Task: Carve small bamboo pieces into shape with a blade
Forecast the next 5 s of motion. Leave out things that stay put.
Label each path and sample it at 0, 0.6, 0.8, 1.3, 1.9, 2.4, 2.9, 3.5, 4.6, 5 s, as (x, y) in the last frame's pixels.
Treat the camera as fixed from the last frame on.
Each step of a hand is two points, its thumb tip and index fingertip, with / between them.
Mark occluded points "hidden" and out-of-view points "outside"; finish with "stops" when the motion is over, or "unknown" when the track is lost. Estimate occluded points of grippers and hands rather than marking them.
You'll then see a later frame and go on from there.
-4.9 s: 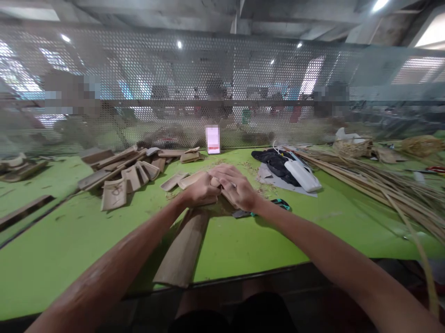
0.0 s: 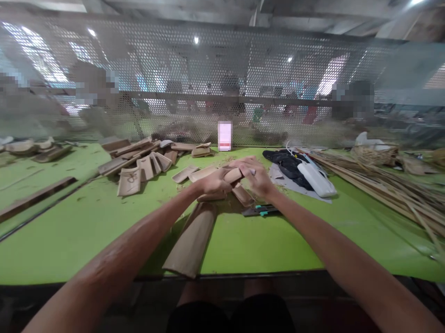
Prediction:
wide flat metal blade: (248, 171) (248, 173) (246, 180) (240, 175) (247, 177) (246, 185) (244, 184) (244, 190) stops
left hand: (230, 190)/(241, 178) (230, 190)/(236, 184) (230, 193)/(235, 187) (231, 190)/(239, 182) (232, 187)/(233, 168) (231, 185)/(233, 169) (230, 190)/(231, 174) (228, 190)/(230, 176) (230, 192)/(235, 177) (227, 193)/(230, 181)
right hand: (239, 169)/(227, 172) (238, 169)/(226, 174) (239, 173)/(228, 176) (238, 174)/(226, 162) (243, 167)/(249, 183) (236, 171)/(253, 185) (232, 175)/(252, 188) (234, 178)/(250, 190) (235, 176)/(251, 190) (232, 179)/(248, 191)

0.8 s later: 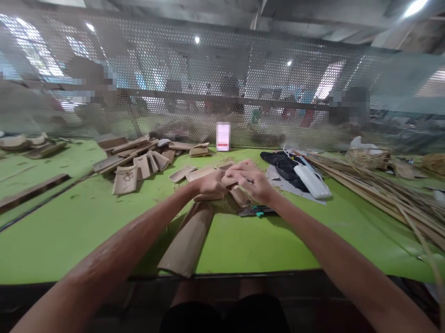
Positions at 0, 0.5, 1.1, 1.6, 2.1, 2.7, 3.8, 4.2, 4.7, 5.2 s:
wide flat metal blade: (243, 179) (237, 174) (244, 176) (243, 184) (241, 183) (241, 189) stops
left hand: (227, 192)/(232, 186) (228, 189)/(237, 181) (230, 186)/(231, 168) (229, 184)/(230, 168) (228, 189)/(229, 174) (225, 189)/(228, 175) (227, 191)/(233, 176) (224, 192)/(228, 181) (227, 187)/(233, 171) (228, 188)/(232, 175)
right hand: (236, 172)/(226, 175) (235, 173)/(223, 161) (240, 167)/(246, 183) (234, 170)/(250, 185) (229, 174)/(249, 187) (231, 177)/(247, 189) (233, 175)/(248, 189) (229, 178)/(246, 190) (232, 174)/(249, 186) (233, 172)/(251, 185)

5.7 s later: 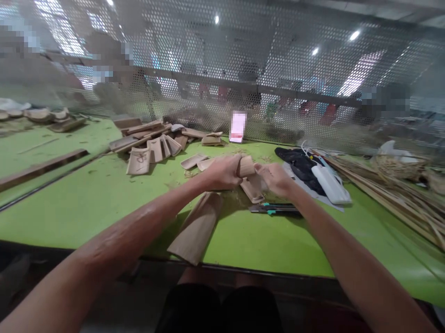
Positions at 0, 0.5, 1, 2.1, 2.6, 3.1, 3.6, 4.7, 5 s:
right hand: (250, 165)/(263, 181) (251, 165)/(264, 181) (249, 165)/(263, 182) (250, 165)/(263, 183) (252, 164)/(264, 182) (254, 161)/(265, 180) (254, 162)/(266, 179) (258, 158)/(268, 178) (255, 159)/(266, 179)

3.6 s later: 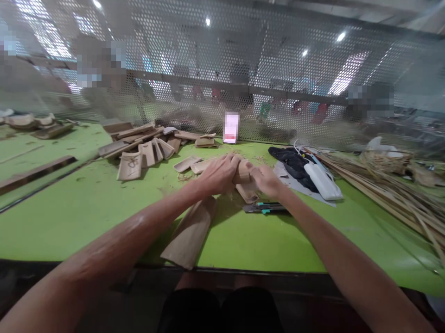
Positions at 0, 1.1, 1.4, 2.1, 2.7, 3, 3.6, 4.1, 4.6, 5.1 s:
small curved bamboo piece: (242, 171) (242, 173) (242, 175) (240, 172) (239, 170) (237, 171) (235, 167) (236, 169) (235, 167) (234, 166)
right hand: (245, 162)/(259, 179) (250, 158)/(261, 177) (246, 160)/(259, 179) (241, 169)/(255, 185) (242, 168)/(253, 185) (241, 168)/(251, 186) (241, 167)/(248, 185) (239, 170)/(246, 185) (241, 169)/(250, 184) (241, 168)/(251, 184)

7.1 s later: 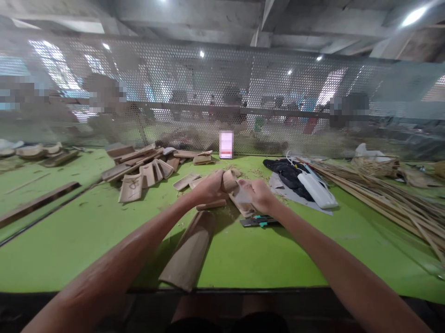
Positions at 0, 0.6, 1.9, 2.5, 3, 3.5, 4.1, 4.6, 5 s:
small curved bamboo piece: (229, 180) (231, 181) (233, 184) (233, 182) (234, 183) (236, 187) (234, 187) (235, 189) (231, 185)
wide flat metal blade: (243, 192) (243, 194) (246, 192) (247, 190) (248, 191) (246, 201) (244, 197) (243, 202) (253, 180)
left hand: (231, 198)/(232, 182) (229, 198)/(231, 183) (230, 197)/(231, 181) (230, 196)/(232, 179) (230, 197)/(233, 178) (230, 198)/(234, 178) (230, 198)/(234, 177) (229, 201)/(237, 179) (235, 197)/(237, 174)
right hand: (235, 181)/(247, 197) (237, 178)/(249, 196) (241, 173)/(251, 193) (242, 172)/(250, 191) (242, 172)/(250, 192) (240, 174)/(251, 194) (242, 171)/(244, 188) (235, 180)/(248, 197) (258, 166)/(257, 183)

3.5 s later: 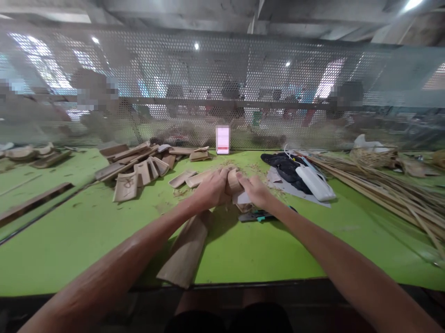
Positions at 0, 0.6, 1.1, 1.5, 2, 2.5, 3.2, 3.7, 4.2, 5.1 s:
small curved bamboo piece: (234, 181) (232, 181) (232, 184) (228, 179) (230, 184) (232, 186) (230, 186) (230, 186) (227, 189) (225, 187)
wide flat metal blade: (243, 195) (241, 192) (241, 197) (250, 174) (239, 170) (228, 172) stops
left hand: (227, 193)/(231, 172) (227, 193)/(231, 172) (227, 195)/(234, 173) (233, 192)/(234, 169) (231, 200)/(236, 192) (233, 203)/(238, 192) (229, 199)/(234, 193) (228, 197)/(234, 194) (223, 198)/(232, 193) (226, 198)/(233, 196)
right hand: (236, 168)/(248, 188) (239, 165)/(241, 182) (232, 174)/(246, 191) (255, 159)/(255, 177) (245, 172)/(231, 164) (240, 173)/(228, 170) (238, 173)/(225, 169) (236, 174)/(222, 171) stops

